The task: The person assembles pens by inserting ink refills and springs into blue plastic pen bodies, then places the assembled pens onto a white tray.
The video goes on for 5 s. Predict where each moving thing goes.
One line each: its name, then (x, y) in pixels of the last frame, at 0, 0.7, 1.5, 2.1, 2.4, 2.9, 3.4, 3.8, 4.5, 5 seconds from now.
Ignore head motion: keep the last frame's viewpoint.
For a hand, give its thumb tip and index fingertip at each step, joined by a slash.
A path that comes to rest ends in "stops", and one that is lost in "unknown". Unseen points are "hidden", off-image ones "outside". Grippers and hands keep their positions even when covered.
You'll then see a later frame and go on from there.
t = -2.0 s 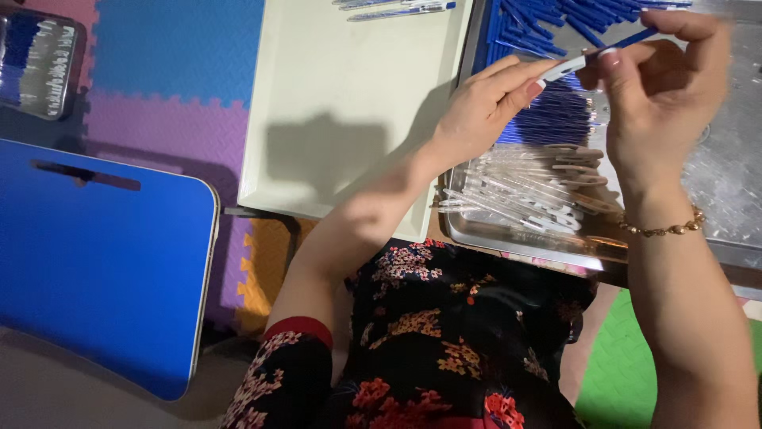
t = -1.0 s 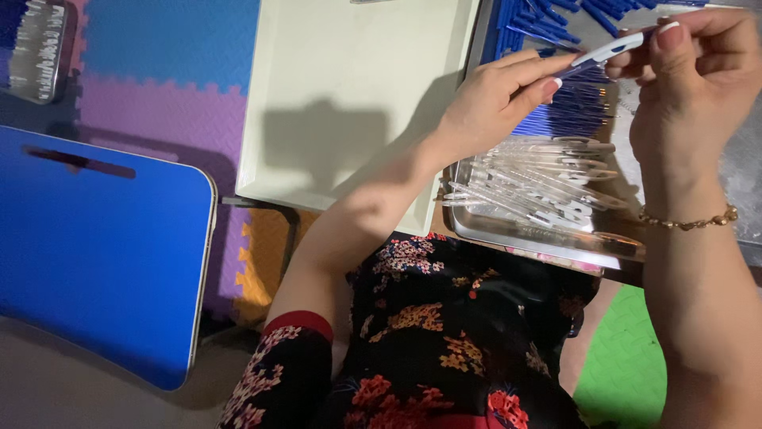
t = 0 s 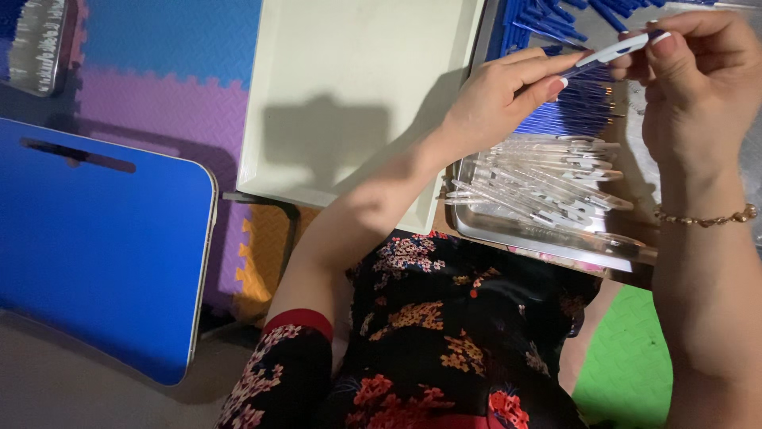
clear pen barrel with white clip: (583, 64) (428, 8) outside stops
blue plastic pen plunger: (655, 36) outside stops
thin blue ink refill: hidden hidden (583, 41) (585, 44) (590, 47) (617, 37) (648, 25) (676, 14) (658, 25) (667, 19)
left hand: (558, 83)/(581, 51) (420, 13)/outside (551, 62)/(552, 49) (555, 30)/(572, 15) (567, 16)/(572, 22) (617, 16)/(616, 32) (570, 29)/(578, 6) (545, 77)/(546, 73) (559, 73)/(554, 75) (558, 163)/(556, 157)
right hand: (654, 34)/(658, 28) (692, 26)/(694, 22) (573, 83)/(591, 77) (595, 66)/(606, 51) (604, 58)/(608, 47) (633, 30)/(631, 44) (641, 38)/(657, 42) (651, 32)/(663, 38) (629, 37)/(639, 52) (650, 24)/(650, 44)

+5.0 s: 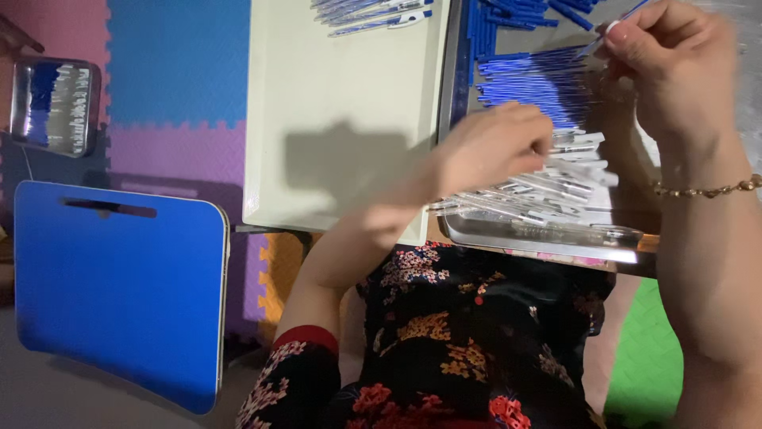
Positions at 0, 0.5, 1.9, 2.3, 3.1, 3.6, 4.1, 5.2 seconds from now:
clear pen barrel with white clip: hidden (526, 66) (540, 68) (540, 69) (464, 15) (472, 19) (521, 50) (524, 49)
thin blue ink refill: (625, 17) (629, 19) (654, 29) (670, 16) hidden hidden hidden hidden
left hand: (543, 165)/(541, 160) (494, 76)/(516, 61) (510, 90)/(529, 69) (510, 90)/(528, 68) (458, 35)/(459, 3) (463, 40)/(468, 12) (493, 67)/(510, 42) (498, 72)/(511, 44)
right hand: (609, 24)/(614, 42) (650, 10)/(660, 17) (609, 34)/(608, 23) (650, 26)/(654, 20) (500, 63)/(504, 68) (527, 39)/(535, 36) (606, 3)/outside outside

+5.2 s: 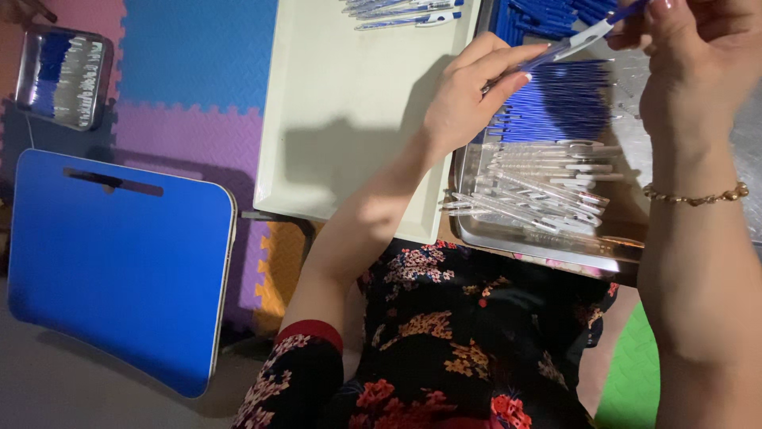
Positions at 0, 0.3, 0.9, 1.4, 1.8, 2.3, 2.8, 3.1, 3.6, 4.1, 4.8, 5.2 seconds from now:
clear pen barrel with white clip: (554, 54) (557, 60) (562, 67) (562, 74) (565, 71) (413, 36) (418, 26) (417, 19) (416, 23) (413, 24) stops
blue plastic pen plunger: (627, 11) (626, 16) (623, 17) (620, 27) (629, 20) (459, 26) (460, 22) stops
left hand: (524, 75)/(541, 47) (525, 81)/(542, 53) (529, 89)/(550, 71) (530, 96)/(554, 78) (539, 93)/(567, 72) (400, 43)/(410, 29) (414, 31)/(409, 19) (410, 22)/(419, 14) (438, 28)/(442, 16) (445, 33)/(448, 25) (446, 34)/(449, 28) (455, 38)/(459, 30)
right hand: outside (641, 6)/(636, 0) (627, 19)/(622, 21) (629, 25)/(626, 32) (636, 21)/(630, 14) (622, 4)/(624, 15) (615, 15)/(613, 17) (620, 12)/(619, 19) (596, 36)/(597, 43) (596, 56)/(615, 22) (594, 55)/(608, 43) (596, 51)/(606, 44)

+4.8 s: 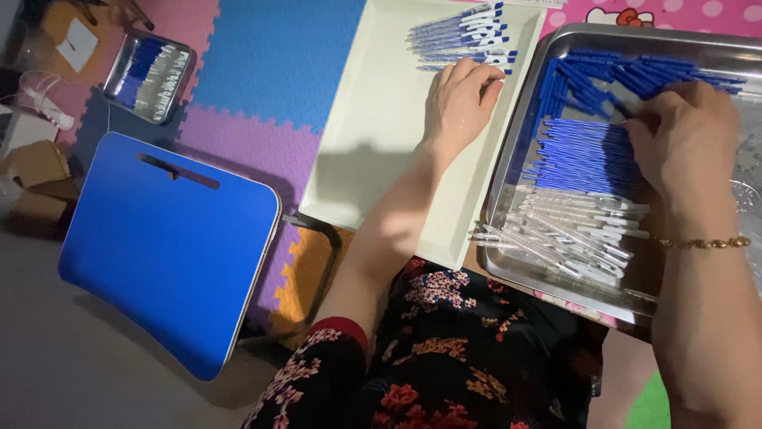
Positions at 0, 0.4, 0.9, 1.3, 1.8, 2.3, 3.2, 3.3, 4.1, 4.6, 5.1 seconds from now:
clear pen barrel with white clip: hidden hidden hidden hidden hidden hidden hidden (604, 202) (600, 161) (589, 117) (589, 116)
thin blue ink refill: hidden hidden hidden hidden hidden hidden hidden (699, 97) (737, 99) (735, 105) (721, 106)
left hand: (496, 83)/(499, 78) (504, 87)/(509, 81) (558, 115)/(565, 105) (562, 124)/(563, 117) (562, 162)/(566, 144) (560, 135)/(555, 133) (597, 218)/(604, 198) (597, 211)/(600, 202) (590, 170)/(593, 164) (577, 131)/(577, 123) (578, 130)/(576, 123)
right hand: (630, 119)/(645, 110) (633, 116)/(643, 110) (636, 116)/(644, 111) (605, 113)/(615, 108) (716, 83)/(714, 88) (709, 76)/(721, 81) (700, 101)/(704, 119) (703, 113)/(702, 120) (669, 121)/(688, 131) (652, 97)/(660, 91) (633, 98)/(635, 100)

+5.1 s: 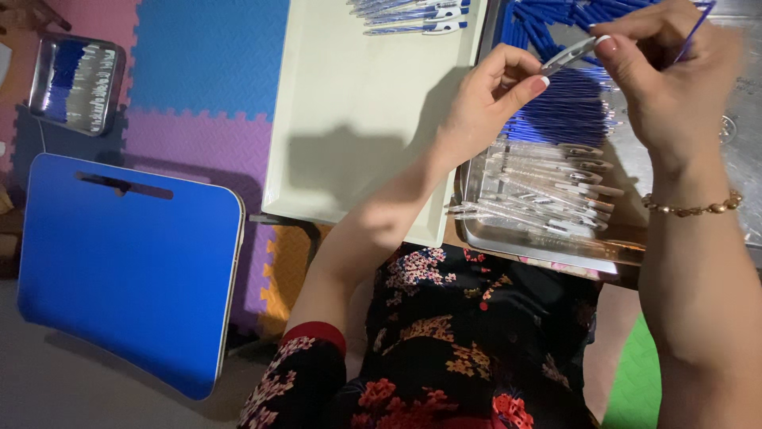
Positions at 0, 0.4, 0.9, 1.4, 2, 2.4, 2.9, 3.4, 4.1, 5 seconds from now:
clear pen barrel with white clip: (552, 64) (553, 69) (547, 62) (526, 66) (505, 48) (520, 48) (522, 52) (536, 67) (553, 86) (563, 99)
thin blue ink refill: (694, 32) (663, 86) (715, 29) (625, 54) (640, 46) (718, 29) (699, 33) (688, 32) (692, 39) (702, 42)
blue plastic pen plunger: hidden (670, 30) (636, 42) (562, 61) (556, 62) (634, 22) (602, 32) (594, 44) outside (658, 2)
left hand: (543, 82)/(540, 74) (543, 85)/(539, 77) (539, 80)/(535, 72) (545, 86)/(532, 73) (527, 65)/(519, 42) (513, 62)/(524, 36) (516, 66)/(532, 36) (526, 75)/(547, 48) (545, 96)/(571, 73) (554, 106)/(578, 84)
right hand: (598, 37)/(600, 38) (688, 33)/(645, 14) (669, 8)/outside (578, 57)/outside (550, 62)/(569, 54) (627, 20)/(629, 17) (622, 27)/(621, 27) (611, 34)/(609, 38) outside (684, 8)/(677, 7)

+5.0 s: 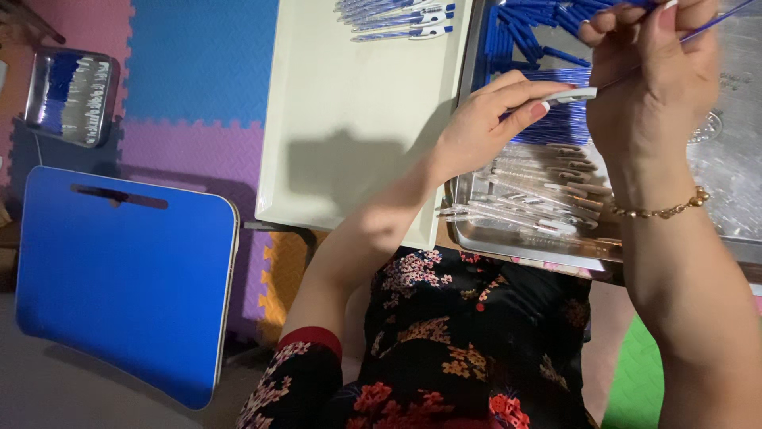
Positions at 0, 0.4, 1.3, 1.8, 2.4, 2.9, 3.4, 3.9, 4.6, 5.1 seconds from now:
clear pen barrel with white clip: (550, 100) (540, 86) (529, 70) (528, 69) (533, 76) stops
thin blue ink refill: (681, 42) (633, 48) hidden hidden hidden hidden hidden hidden hidden hidden
blue plastic pen plunger: (637, 4) (587, 14) (586, 46) (583, 39) (581, 45) (579, 47) (570, 54) (578, 43) (570, 53) (578, 48)
left hand: (541, 107)/(564, 85) (530, 97)/(549, 74) (517, 82)/(533, 55) (515, 84)/(533, 49) (520, 90)/(534, 53) stops
right hand: (661, 9)/(655, 9) (635, 66)/(586, 10) (617, 25)/(596, 36) (606, 25)/(608, 16) (599, 28)/(599, 36) (587, 29)/(596, 40) (575, 41)/(584, 46) (583, 42)/(577, 37) (574, 43)/(585, 49) (579, 44)/(585, 47)

